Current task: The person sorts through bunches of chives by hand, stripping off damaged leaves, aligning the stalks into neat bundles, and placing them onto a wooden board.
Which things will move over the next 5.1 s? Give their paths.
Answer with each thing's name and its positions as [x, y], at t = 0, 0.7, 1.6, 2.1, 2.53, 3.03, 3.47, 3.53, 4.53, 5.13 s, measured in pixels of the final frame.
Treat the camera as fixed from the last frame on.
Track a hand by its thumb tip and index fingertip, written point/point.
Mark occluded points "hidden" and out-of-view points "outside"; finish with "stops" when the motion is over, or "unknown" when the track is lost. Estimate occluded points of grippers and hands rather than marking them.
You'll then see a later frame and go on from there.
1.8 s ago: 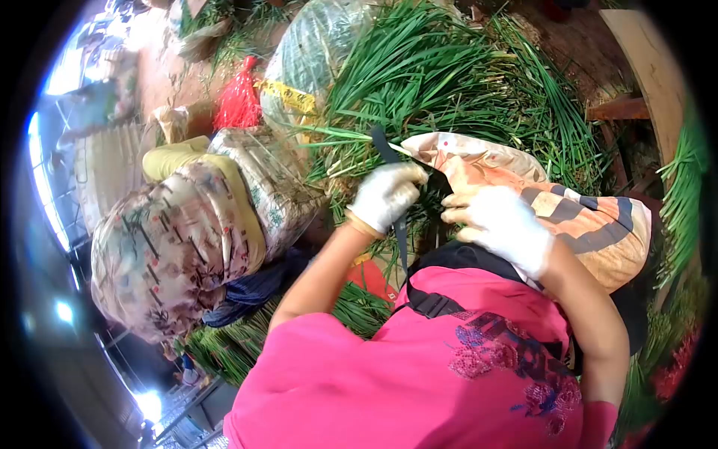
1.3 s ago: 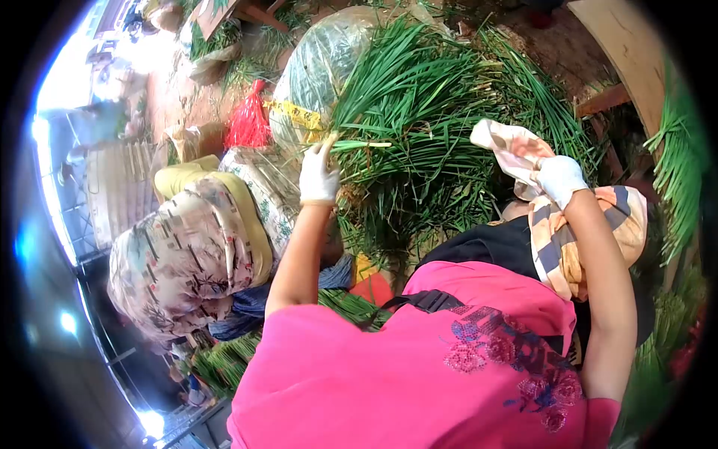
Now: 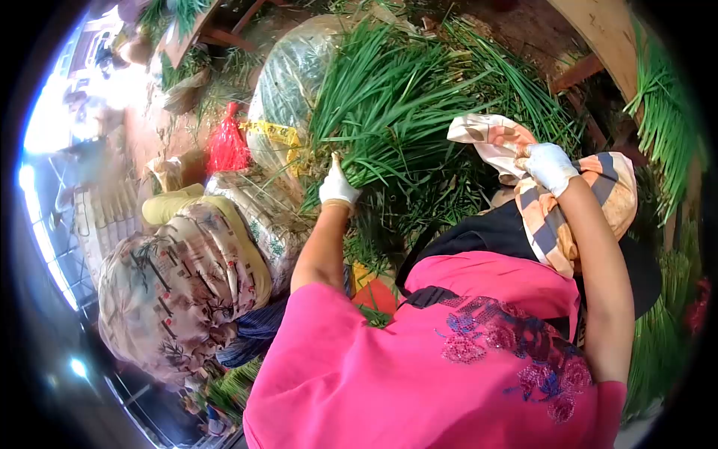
bunch of green chives: [376, 118] [432, 90] [421, 85] [419, 66] [610, 34] hidden hidden hidden hidden [619, 122]
orange striped cloth: [561, 196] [585, 220] stops
left hand: [359, 189]/[333, 153] [440, 167]/[413, 135] [416, 87]/[428, 93] [425, 66]/[449, 47] [612, 143]/[600, 81] unknown
right hand: [520, 166]/[525, 159] [415, 149]/[407, 147] [468, 161]/[472, 149] [556, 165]/[568, 99] unknown

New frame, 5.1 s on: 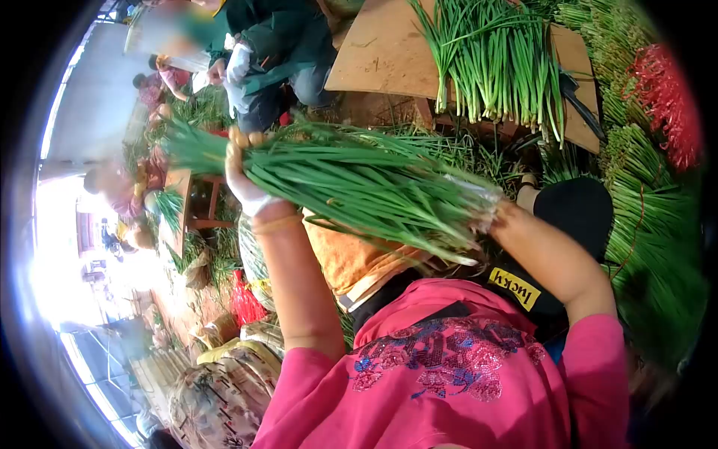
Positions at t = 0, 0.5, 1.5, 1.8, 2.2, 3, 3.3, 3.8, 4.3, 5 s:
bunch of green chives: [337, 185] [325, 213] [336, 209] [343, 220] [330, 236] [335, 229] [345, 229] [326, 231] [332, 235] [301, 240]
left hand: [228, 148]/[238, 136] [260, 217]/[270, 203] [276, 226]/[281, 217] [274, 223]/[277, 215] [261, 234]/[261, 221] [270, 229]/[272, 220] [280, 229]/[282, 219] [277, 232]/[280, 229] [277, 243]/[280, 235] [275, 234]/[275, 221]
right hand: [437, 167]/[404, 166] [411, 246]/[410, 265] [499, 160]/[486, 164] [422, 215]/[422, 197] [421, 207]/[419, 212] [426, 158]/[427, 173] [412, 223]/[382, 213] [377, 224]/[366, 220] [503, 154]/[499, 134] [338, 254]/[334, 240]

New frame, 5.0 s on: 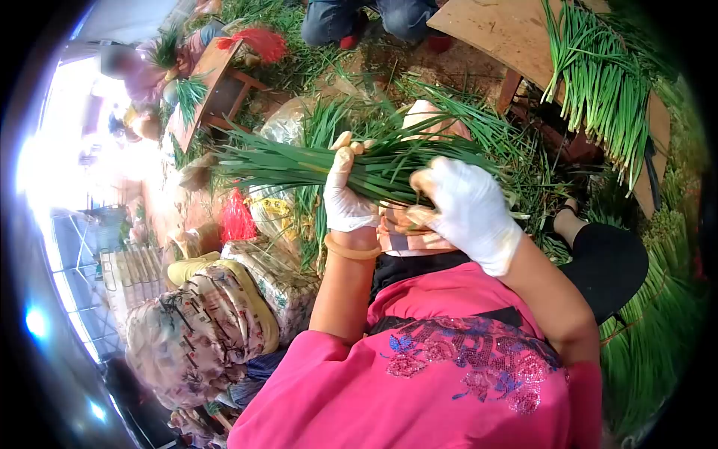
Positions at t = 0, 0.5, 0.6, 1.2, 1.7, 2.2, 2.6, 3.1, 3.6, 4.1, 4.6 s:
bunch of green chives: [376, 168] [390, 179] [396, 181] [395, 195] [374, 193] [317, 115] [394, 192] [402, 199] [426, 192] stops
left hand: [341, 150]/[344, 135] [321, 162]/[326, 148] [318, 168]/[319, 157] [299, 182]/[304, 175] [295, 174]/[299, 174] [342, 118]/[357, 113] [311, 185]/[318, 180] [389, 171]/[357, 93] [453, 227]/[433, 148] [445, 221]/[419, 148] [446, 218]/[415, 152]
right hand: [421, 204]/[422, 185] [550, 154]/[538, 164] [614, 179]/[612, 191] [494, 189]/[496, 172] [488, 163]/[488, 161] [478, 114]/[449, 115] [465, 228]/[471, 159] [473, 180]/[446, 157] [454, 188]/[476, 180] [540, 146]/[536, 163] [590, 122]/[579, 122]

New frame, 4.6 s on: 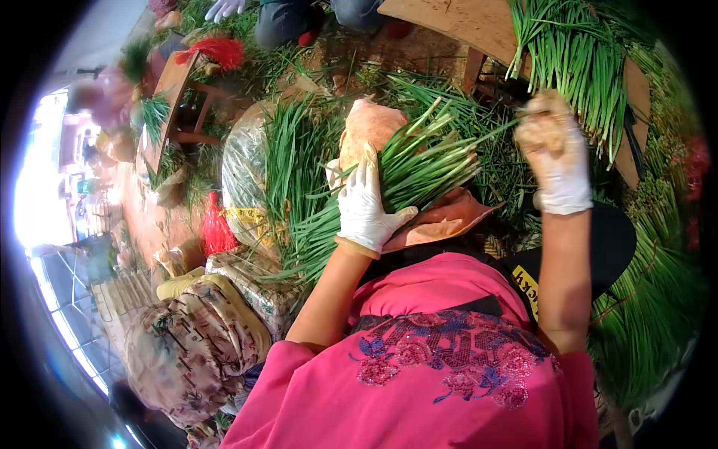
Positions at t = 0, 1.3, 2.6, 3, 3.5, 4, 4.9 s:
left hand: [410, 213]/[368, 149] [422, 221]/[393, 149] [435, 229]/[402, 153] [401, 176]/[380, 153] [428, 210]/[408, 140] [425, 207]/[400, 134] [423, 203]/[396, 138]
right hand: [556, 96]/[542, 98] [466, 141]/[466, 147] [449, 158]/[444, 146] [553, 127]/[556, 130] [460, 164]/[457, 146] [494, 127]/[485, 127] [485, 161]/[488, 148]

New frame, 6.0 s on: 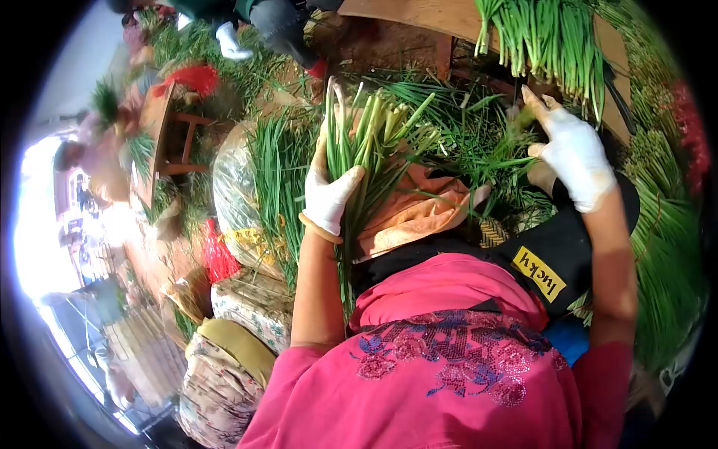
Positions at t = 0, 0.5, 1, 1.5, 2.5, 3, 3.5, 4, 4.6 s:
bunch of green chives: [353, 180] [377, 179] [363, 179] [375, 176] [374, 177] [371, 174] [374, 170] [372, 180] [364, 187]
left hand: [364, 168]/[338, 131] [404, 197]/[364, 130] [355, 165]/[330, 134] [367, 161]/[344, 136] [382, 169]/[353, 134] [373, 165]/[351, 135] [383, 170]/[352, 117] [376, 156]/[348, 119] [364, 163]/[329, 121]
right hand: [536, 145]/[533, 96] [402, 176]/[412, 171] [533, 150]/[531, 130] [443, 127]/[450, 112] [420, 100]/[419, 87] [489, 70]/[484, 77] [647, 96]/[633, 83] [441, 123]/[438, 115] [436, 150]/[430, 148]

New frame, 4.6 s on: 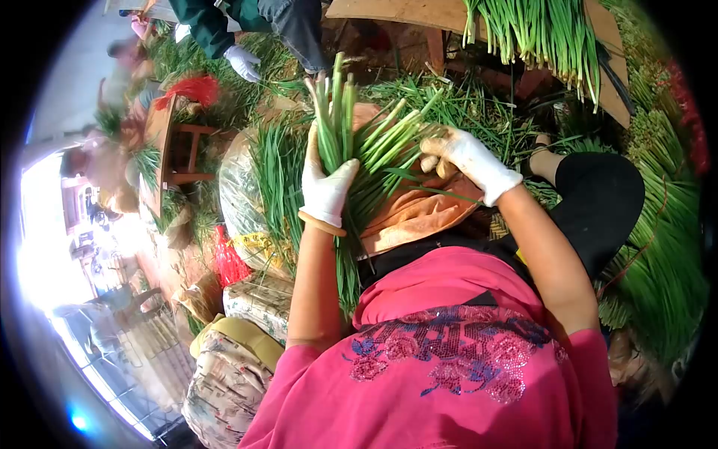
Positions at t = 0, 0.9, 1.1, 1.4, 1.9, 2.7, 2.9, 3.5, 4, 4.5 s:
bunch of green chives: [357, 185] [337, 170] [332, 173] [337, 170] [366, 166] [255, 175] [460, 142] [351, 201] [439, 185] [475, 185]
left hand: [355, 162]/[320, 124] [349, 153]/[318, 117] [338, 152]/[322, 121] [351, 152]/[332, 110] [389, 145]/[358, 92] [257, 124]/[289, 61] [482, 91]/[427, 12] [353, 133]/[369, 64] [413, 127]/[414, 89] [471, 137]/[459, 96]
right hand: [423, 145]/[419, 143] [517, 25]/[492, 52] [621, 21]/[610, 14] [420, 113]/[411, 98] [380, 110]/[385, 92] unknown

